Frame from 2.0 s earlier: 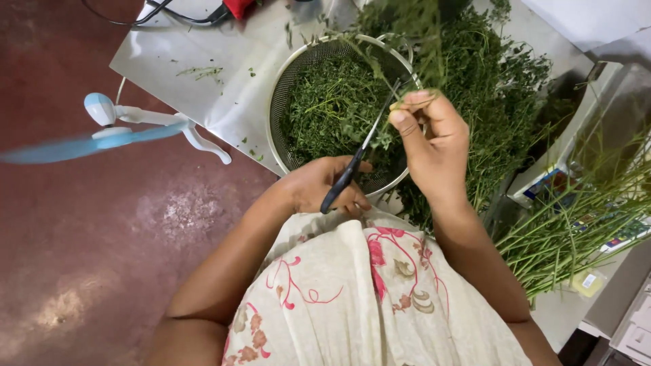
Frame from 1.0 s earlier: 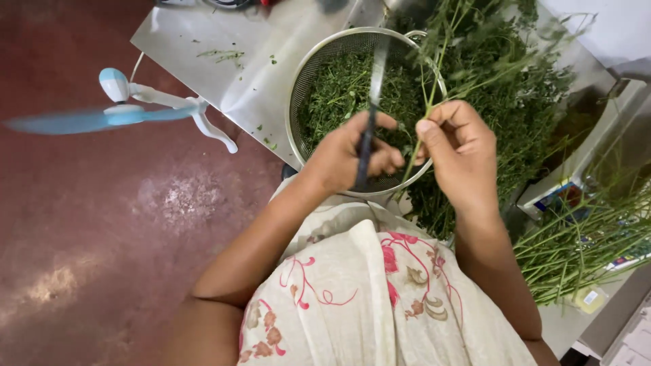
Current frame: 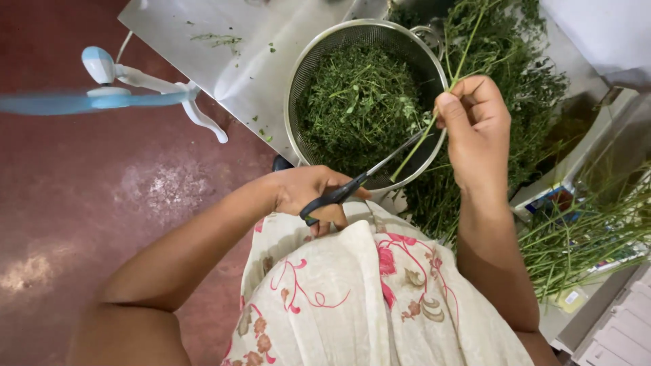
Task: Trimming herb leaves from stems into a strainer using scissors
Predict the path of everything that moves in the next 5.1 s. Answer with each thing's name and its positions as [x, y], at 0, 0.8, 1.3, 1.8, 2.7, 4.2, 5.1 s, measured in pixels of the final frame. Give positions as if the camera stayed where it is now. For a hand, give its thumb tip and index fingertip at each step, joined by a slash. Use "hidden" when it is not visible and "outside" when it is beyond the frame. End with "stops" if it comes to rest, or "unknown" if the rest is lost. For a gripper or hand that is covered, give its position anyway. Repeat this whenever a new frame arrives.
black and green scissors: [363, 177] [363, 158] [386, 170] [396, 156] [405, 181] [366, 96] [342, 85]
long branched herb stem: [452, 86] [456, 102] [449, 113] [427, 121] [468, 126] [435, 145] [451, 149]
left hand: [339, 220]/[367, 201] [362, 201]/[381, 183] [370, 213]/[404, 188] [395, 196]/[408, 185] [396, 225]/[421, 214] [392, 144]/[391, 113] [358, 131]/[360, 103]
right hand: [443, 94]/[451, 97] [446, 115]/[453, 119] [447, 135]/[453, 141] [439, 144]/[445, 146] [467, 148]/[458, 147] [448, 179]/[452, 179] [493, 177]/[493, 183]

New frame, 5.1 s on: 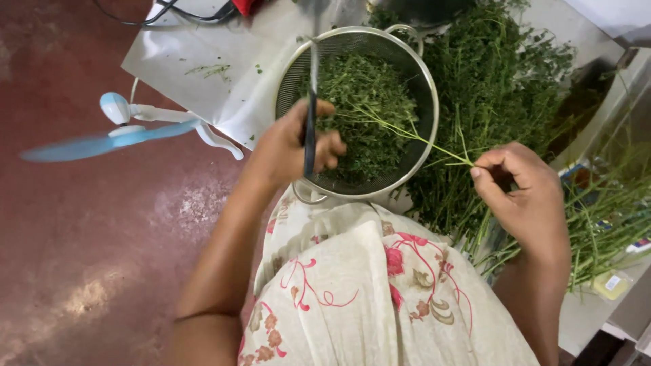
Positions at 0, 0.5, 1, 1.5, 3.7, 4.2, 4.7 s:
black and green scissors: [312, 100] [359, 185] [368, 186] [369, 176] [341, 141] [344, 147] [357, 161]
long branched herb stem: [432, 145] [438, 123] [447, 120] [435, 136] [558, 272] [637, 259] hidden
left hand: [334, 141]/[334, 113] [357, 219]/[383, 209] [361, 216]/[400, 218] [359, 203]/[401, 209] [325, 180]/[346, 177] [351, 189]/[363, 172] [378, 196]/[379, 176]
right hand: [478, 168]/[479, 174] [481, 153]/[482, 160] [486, 153]/[487, 157] [470, 159]/[472, 164] [537, 266]/[535, 269] [628, 255]/[645, 259] [467, 196]/[460, 195]

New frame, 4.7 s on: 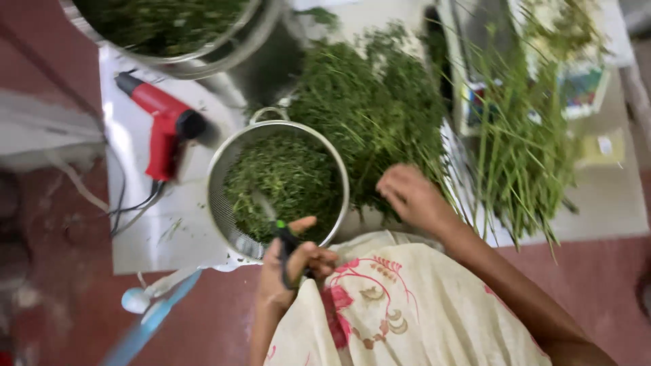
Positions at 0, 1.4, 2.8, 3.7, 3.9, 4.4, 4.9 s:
black and green scissors: [280, 226] [296, 232] [298, 211] [279, 226] [291, 224] [281, 234] [277, 247]
thin herb sprig: hidden hidden hidden [380, 146] [385, 143] [383, 157] [305, 174]
left hand: [311, 240]/[310, 221] [334, 238]/[328, 218] [324, 239]/[295, 207] [314, 242]/[286, 210] [320, 243]/[292, 211] [314, 257]/[288, 221] [310, 280]/[299, 223]
right hand: [386, 186]/[381, 188] [424, 157]/[422, 152] [373, 164]/[372, 158] [378, 161]/[379, 153] [380, 162]/[379, 156] [383, 159]/[387, 152] [322, 187]/[306, 173]

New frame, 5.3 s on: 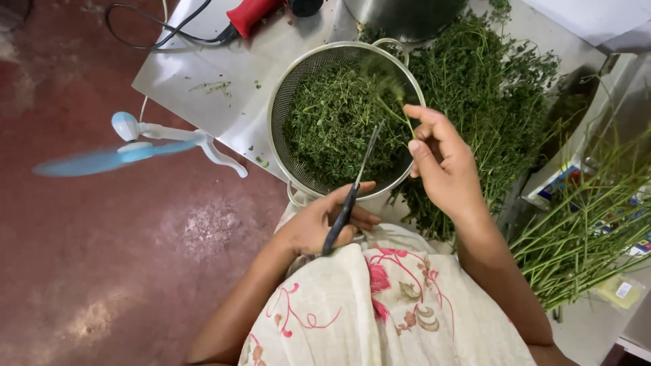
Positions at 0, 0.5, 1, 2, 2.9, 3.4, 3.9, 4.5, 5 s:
black and green scissors: [355, 187] [364, 183] [360, 180] [361, 171] [362, 180] [338, 173] [358, 172] [359, 167] [336, 154]
thin herb sprig: [408, 120] [406, 122] [396, 137] [389, 134] [403, 139] [427, 138] [398, 148] [400, 152] [430, 142]
left hand: [354, 236]/[374, 184] [362, 223]/[383, 180] [363, 220]/[383, 182] [364, 214]/[379, 179] [350, 220]/[367, 185] [347, 222]/[360, 177] [355, 213]/[376, 183] [347, 207]/[372, 179] [342, 195]/[362, 167]
right hand: [415, 142]/[411, 111] [414, 140]/[408, 117] [407, 144]/[399, 129] [408, 147]/[397, 133] [421, 152]/[406, 137] [438, 159]/[428, 129] [418, 158]/[398, 141] [425, 158]/[403, 145] [431, 141]/[423, 124]

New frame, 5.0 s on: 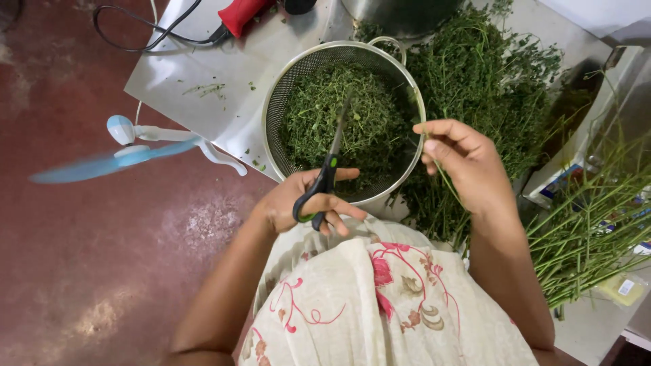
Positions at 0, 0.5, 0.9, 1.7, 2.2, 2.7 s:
black and green scissors: [331, 162] [351, 188] [367, 188] [371, 174] [348, 182] [363, 181]
thin herb sprig: [427, 147] [395, 99] [398, 135] [601, 218] hidden hidden
left hand: [337, 204]/[358, 173] [353, 236]/[388, 202] [377, 230]/[395, 205] [387, 214]/[394, 184] [371, 219]/[375, 190] [382, 221]/[389, 186]
right hand: [428, 146]/[420, 129] [393, 114]/[395, 101] [408, 153]/[406, 144] [586, 223]/[584, 221] [472, 185]/[478, 191] [476, 193]/[487, 193]

